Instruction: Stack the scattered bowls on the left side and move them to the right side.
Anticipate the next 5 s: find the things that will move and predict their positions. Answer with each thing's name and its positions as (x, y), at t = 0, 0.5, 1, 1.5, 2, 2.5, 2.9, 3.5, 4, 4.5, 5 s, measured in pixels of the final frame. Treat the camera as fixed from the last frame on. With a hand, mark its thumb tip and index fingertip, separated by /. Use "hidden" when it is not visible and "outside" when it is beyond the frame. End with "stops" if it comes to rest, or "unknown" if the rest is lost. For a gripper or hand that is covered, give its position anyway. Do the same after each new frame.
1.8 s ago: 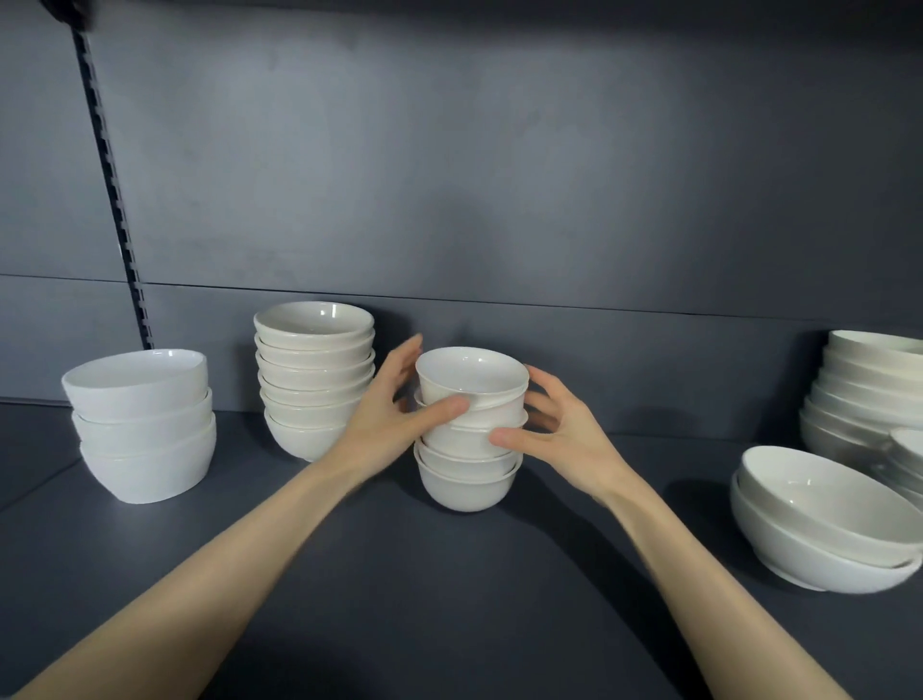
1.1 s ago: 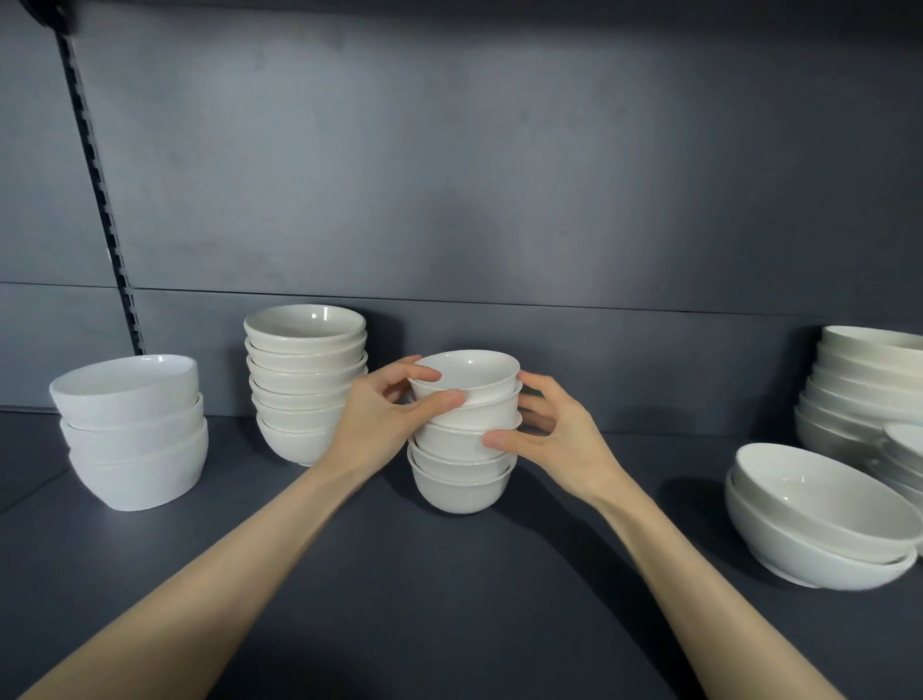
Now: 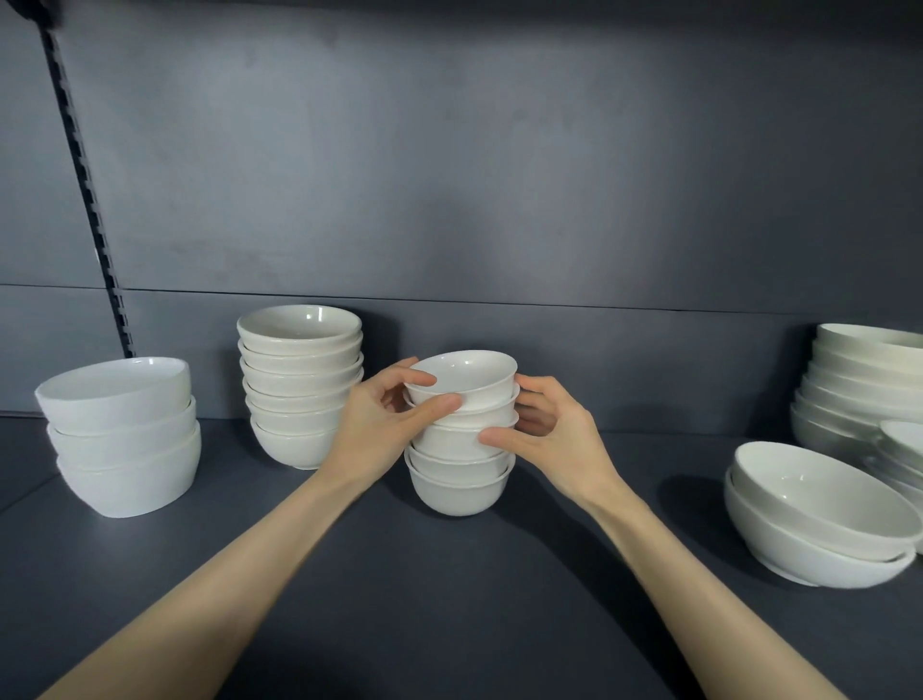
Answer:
two nested white bowls: (822, 515) (822, 515) (822, 515) (822, 515) (822, 515) (822, 515) (822, 515) (822, 515) (820, 516) (831, 517) (863, 581)
left hand: (454, 401)/(440, 382) (470, 424)/(421, 349) (468, 426)/(427, 352) (462, 406)/(434, 358) (463, 412)/(431, 359) (447, 402)/(433, 375) (702, 478)/(667, 419) (868, 612)/(753, 506) (895, 614)/(770, 481) (879, 601)/(854, 512) outside/(802, 540)
right hand: (479, 437)/(505, 378) (472, 458)/(490, 401) (470, 459)/(489, 397) (468, 476)/(484, 400) (466, 476)/(484, 398) (532, 464)/(545, 418) (801, 472)/(787, 429) outside (891, 563)/(848, 445) (885, 545)/(845, 450) outside/(873, 474)

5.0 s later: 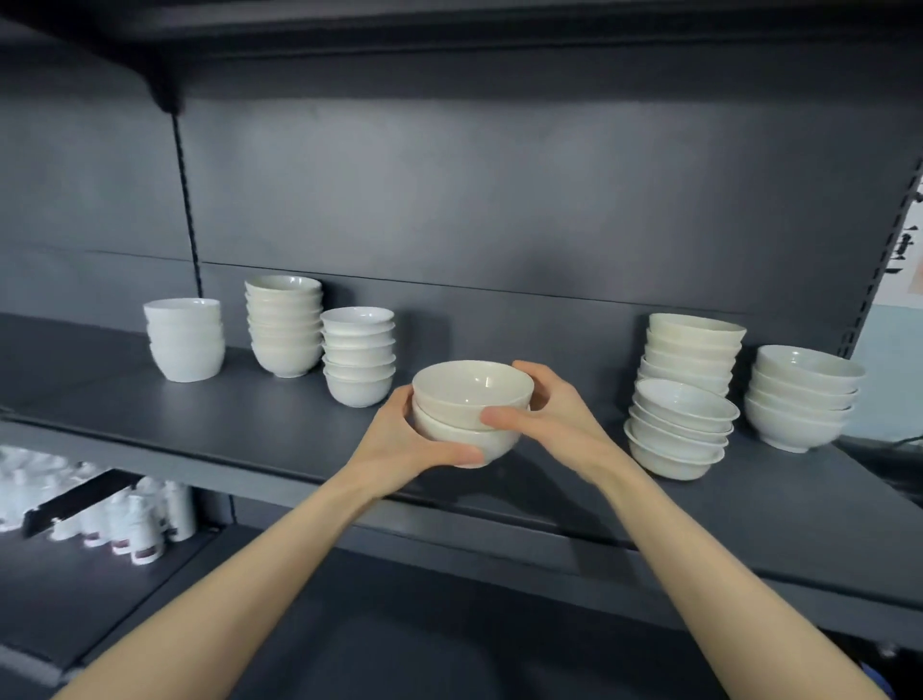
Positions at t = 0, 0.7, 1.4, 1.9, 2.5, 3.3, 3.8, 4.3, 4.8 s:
two nested white bowls: (470, 410) (628, 369) (883, 331) (849, 325) (821, 342) (816, 350) (813, 348) stops
left hand: (483, 459)/(444, 387) (643, 416)/(594, 337) outside/(844, 318) (884, 361)/(811, 311) (869, 371)/(798, 332) (858, 381)/(800, 336) (856, 433)/(771, 374) (843, 427)/(770, 380) (837, 434)/(783, 384)
right hand: (482, 414)/(505, 363) (646, 374)/(674, 324) outside (879, 317)/(886, 296) (846, 341)/(855, 318) (837, 347)/(846, 323) (839, 372)/(832, 337) (820, 388)/(824, 354) (838, 372)/(824, 350)

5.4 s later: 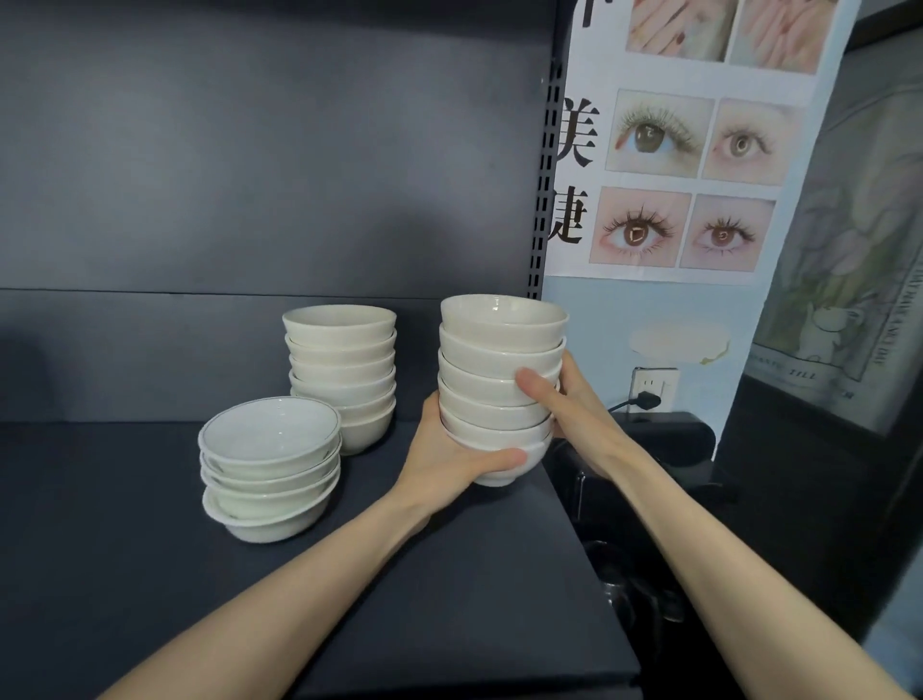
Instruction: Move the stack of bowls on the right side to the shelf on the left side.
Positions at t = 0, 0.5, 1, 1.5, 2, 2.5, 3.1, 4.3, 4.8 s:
two nested white bowls: (502, 336) (427, 367) outside hidden hidden hidden outside outside outside
stack of four white bowls: (496, 426) (443, 547) outside hidden hidden hidden outside outside outside
left hand: (526, 462)/(476, 385) (514, 656)/(416, 518) unknown
right hand: (513, 375)/(520, 339) (502, 531)/(476, 394) unknown

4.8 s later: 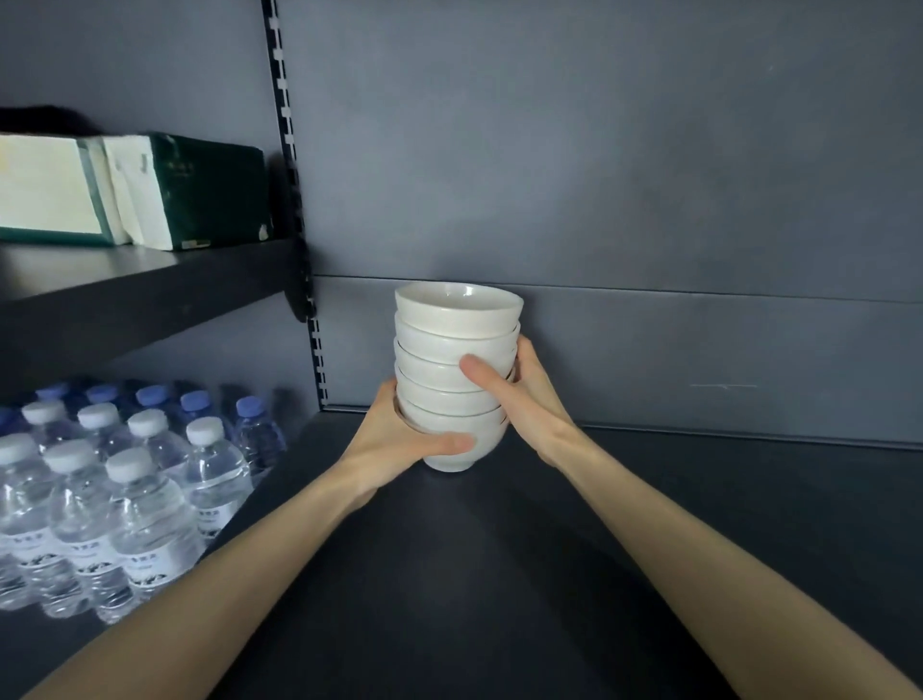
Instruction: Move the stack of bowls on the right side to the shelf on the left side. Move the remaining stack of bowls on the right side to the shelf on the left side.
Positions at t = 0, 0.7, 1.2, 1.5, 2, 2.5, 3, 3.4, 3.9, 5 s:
stack of four white bowls: (453, 411) (450, 404) (456, 403) (456, 403) (458, 404) (458, 404) (457, 402) (450, 378) (450, 378) hidden
left hand: (471, 449)/(442, 379) (448, 439)/(426, 370) (447, 436)/(421, 350) (451, 438)/(426, 368) (451, 429)/(422, 367) (449, 421)/(420, 369) (446, 422)/(421, 387) (501, 441)/(486, 439) outside outside
right hand: (456, 363)/(486, 325) (434, 365)/(477, 318) (444, 360)/(482, 318) (444, 359)/(482, 319) (442, 357)/(481, 320) (446, 355)/(482, 322) (452, 361)/(485, 326) (597, 408)/(603, 388) outside unknown

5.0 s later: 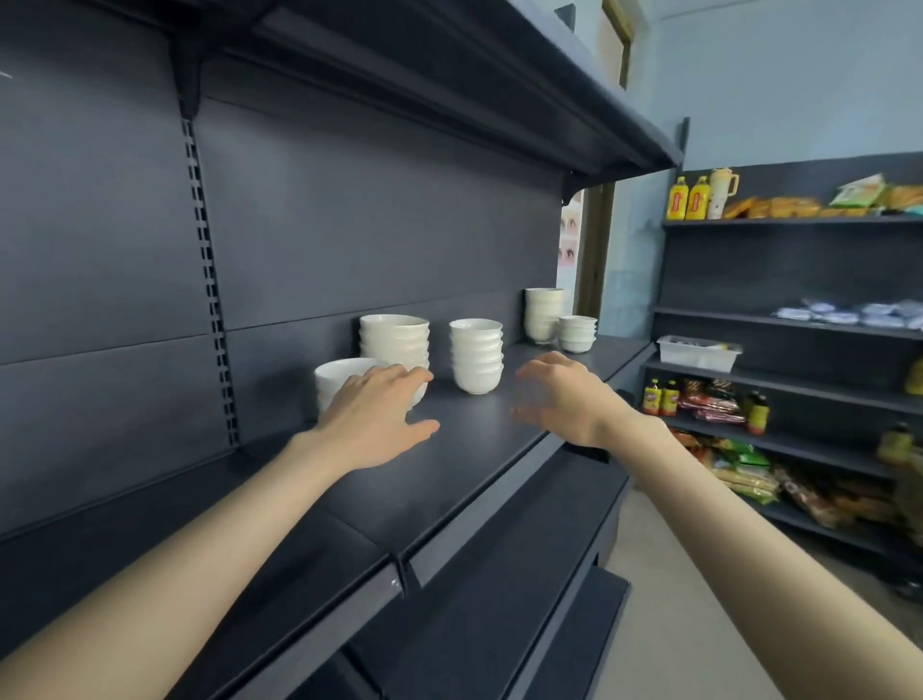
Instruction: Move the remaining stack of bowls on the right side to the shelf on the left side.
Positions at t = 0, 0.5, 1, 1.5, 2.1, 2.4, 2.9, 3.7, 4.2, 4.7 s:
stack of six cream bowls: (395, 343) (395, 343) (395, 343) (404, 356) (450, 364) (457, 366) (454, 365) (488, 363) (438, 426) outside
left hand: (441, 412)/(433, 366) (467, 395)/(432, 369) (443, 383)/(377, 372) (435, 384)/(389, 363) (472, 396)/(454, 369) (478, 399)/(448, 365) (473, 403)/(451, 358) (511, 396)/(488, 353) (487, 461)/(430, 412) outside
right hand: (511, 408)/(514, 369) (500, 370)/(489, 347) (437, 343)/(435, 318) (418, 322)/(405, 316) (466, 325)/(443, 321) (481, 329)/(445, 321) (477, 331)/(443, 321) (515, 321)/(465, 318) (481, 346)/(398, 348) outside

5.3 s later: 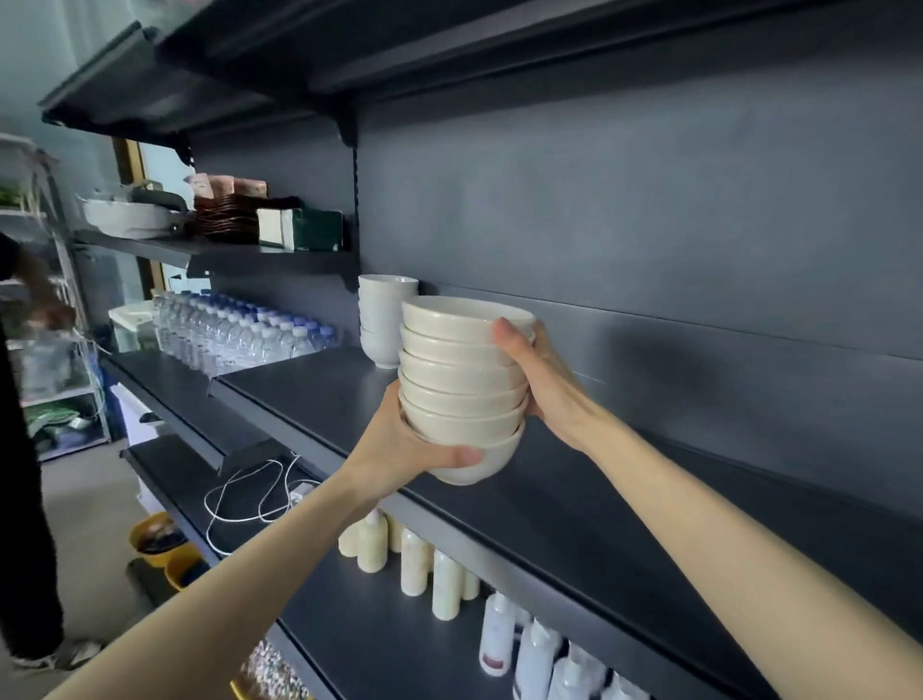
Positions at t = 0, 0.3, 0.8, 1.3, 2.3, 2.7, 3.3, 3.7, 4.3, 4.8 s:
stack of six cream bowls: (464, 388) (397, 346) (400, 325) (420, 324) (414, 322) (416, 323) (413, 318) (413, 318) hidden hidden
left hand: (480, 459)/(467, 376) (411, 399)/(412, 341) (407, 370)/(414, 326) (426, 369)/(432, 323) (416, 357)/(431, 336) (421, 362)/(429, 335) (406, 362)/(406, 357) (437, 365)/(455, 351) outside unknown
right hand: (491, 318)/(493, 312) (409, 298)/(436, 298) (411, 293)/(451, 298) (435, 300)/(462, 301) (426, 299)/(455, 290) (424, 298)/(457, 292) (434, 304)/(457, 301) (494, 348)/(519, 341) unknown

